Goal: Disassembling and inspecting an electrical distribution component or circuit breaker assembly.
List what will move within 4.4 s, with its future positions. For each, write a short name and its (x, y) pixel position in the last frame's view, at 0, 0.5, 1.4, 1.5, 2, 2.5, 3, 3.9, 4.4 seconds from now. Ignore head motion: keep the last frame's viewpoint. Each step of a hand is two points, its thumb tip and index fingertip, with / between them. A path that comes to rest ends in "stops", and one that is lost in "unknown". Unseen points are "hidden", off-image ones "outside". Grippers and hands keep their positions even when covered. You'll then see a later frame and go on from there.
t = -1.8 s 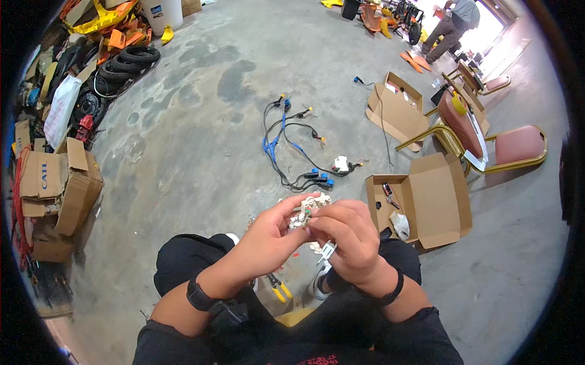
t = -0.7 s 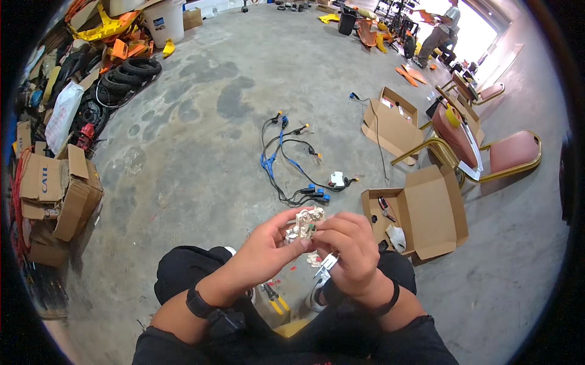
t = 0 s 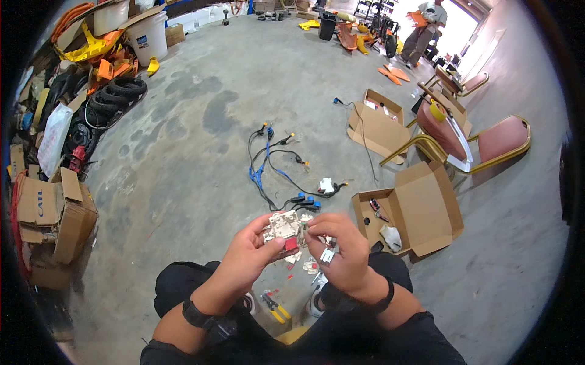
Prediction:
opened white circuit breaker: (286, 231) (279, 225) (277, 219) (279, 219) (287, 226) (288, 226) (288, 229) stops
left hand: (285, 238)/(287, 216) (277, 231)/(278, 212) (277, 226)/(278, 207) (277, 227)/(279, 208) (291, 238)/(292, 214) (293, 242)/(293, 219) (296, 244)/(297, 218) (287, 237)/(293, 224) (289, 238)/(292, 223)

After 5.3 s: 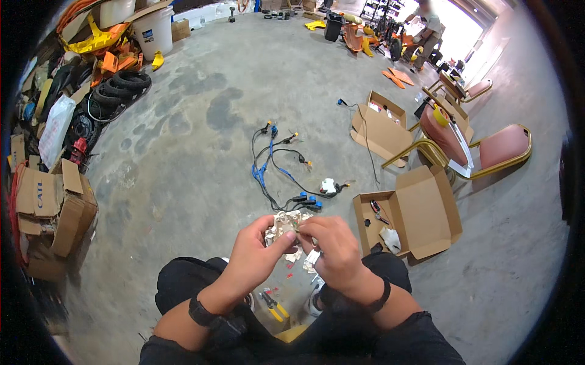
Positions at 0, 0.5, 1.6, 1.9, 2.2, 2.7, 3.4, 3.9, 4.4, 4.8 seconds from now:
left hand: (293, 233)/(294, 224) (295, 236)/(292, 218) (290, 235)/(292, 214) (294, 234)/(296, 209) (299, 239)/(300, 209) (300, 243)/(298, 211) (301, 250)/(303, 214) (300, 242)/(302, 215) (295, 236)/(300, 213) (296, 238)/(300, 210)
right hand: (304, 239)/(306, 229) (313, 243)/(306, 232) (309, 248)/(303, 233) (309, 245)/(304, 232) (312, 244)/(309, 233) (309, 243)/(309, 230) (322, 250)/(312, 235) (314, 249)/(312, 238) (312, 252)/(309, 238) (307, 247)/(315, 236)

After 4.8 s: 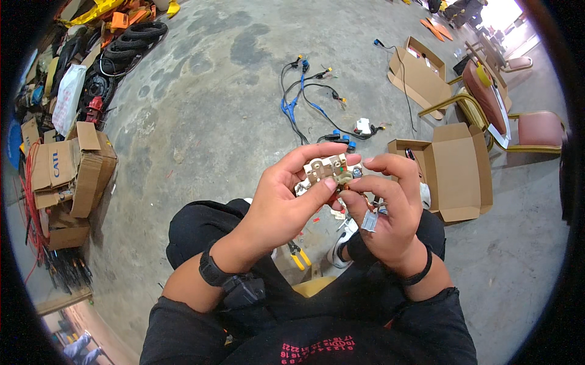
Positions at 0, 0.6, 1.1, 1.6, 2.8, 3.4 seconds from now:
opened white circuit breaker: (327, 173) (322, 168) (324, 173) (327, 177) (316, 171) (321, 172)
left hand: (335, 180)/(341, 146) (327, 169)/(329, 137) (327, 172)/(328, 141) (331, 179)/(333, 146) (310, 166)/(315, 137) (318, 169)/(315, 131)
right hand: (347, 193)/(359, 179) (362, 184)/(377, 160) (364, 174)/(369, 157) (351, 183)/(348, 155) (328, 214)/(356, 164) (337, 202)/(349, 178)

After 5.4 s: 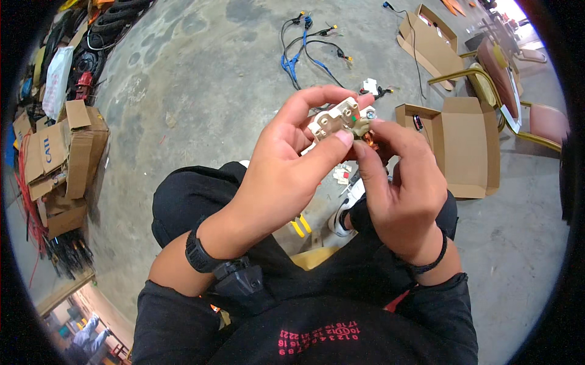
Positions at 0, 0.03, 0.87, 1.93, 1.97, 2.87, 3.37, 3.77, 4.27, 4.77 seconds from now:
opened white circuit breaker: (343, 127) (343, 127) (340, 127) (342, 130) (342, 130) (342, 132) (343, 134) (341, 142) (340, 146) (343, 149)
left hand: (349, 132)/(348, 90) (349, 133)/(348, 90) (347, 138)/(351, 93) (345, 143)/(347, 94) (345, 144)/(346, 93) (350, 145)/(349, 93) (353, 149)/(353, 99) (351, 156)/(350, 105) (348, 158)/(346, 109) (351, 158)/(352, 115)
right hand: (360, 150)/(374, 123) (361, 149)/(375, 123) (364, 146)/(371, 125) (366, 149)/(380, 135) (365, 149)/(379, 135) (364, 154)/(377, 137) (368, 151)/(376, 135) (366, 159)/(375, 143) (366, 164)/(372, 152) (369, 167)/(375, 150)

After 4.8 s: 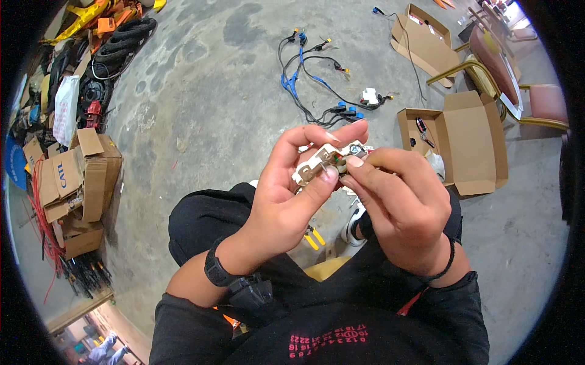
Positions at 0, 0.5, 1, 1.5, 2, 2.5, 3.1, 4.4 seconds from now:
left hand: (337, 172)/(333, 133) (330, 174)/(325, 132) (329, 174)/(328, 133) (330, 159)/(332, 128) (330, 155)/(331, 132) (325, 157)/(332, 134) (327, 155)/(332, 125) (343, 170)/(337, 135)
right hand: (356, 178)/(358, 163) (356, 177)/(369, 129) (348, 175)/(349, 105) (350, 149)/(338, 125) (341, 149)/(328, 131) (337, 157)/(325, 136) (338, 147)/(324, 133) (344, 152)/(330, 129)

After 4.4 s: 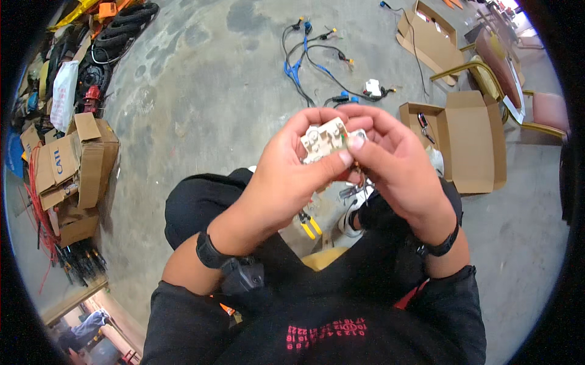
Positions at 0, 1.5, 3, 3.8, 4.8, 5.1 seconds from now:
opened white circuit breaker: (333, 146) (275, 102) (331, 155) (346, 161) (342, 169) (343, 169)
small metal pin: hidden hidden (374, 109) (360, 144) (351, 152) (353, 150)
left hand: (353, 154)/(345, 119) (258, 113)/(256, 79) (340, 157)/(348, 125) (357, 171)/(359, 136) (355, 180)/(358, 141) (357, 180)/(358, 141)
right hand: (354, 136)/(339, 113) (322, 207)/(321, 203) (387, 108)/(375, 101) (369, 147)/(369, 137) (364, 152)/(365, 145) (364, 151)/(367, 144)

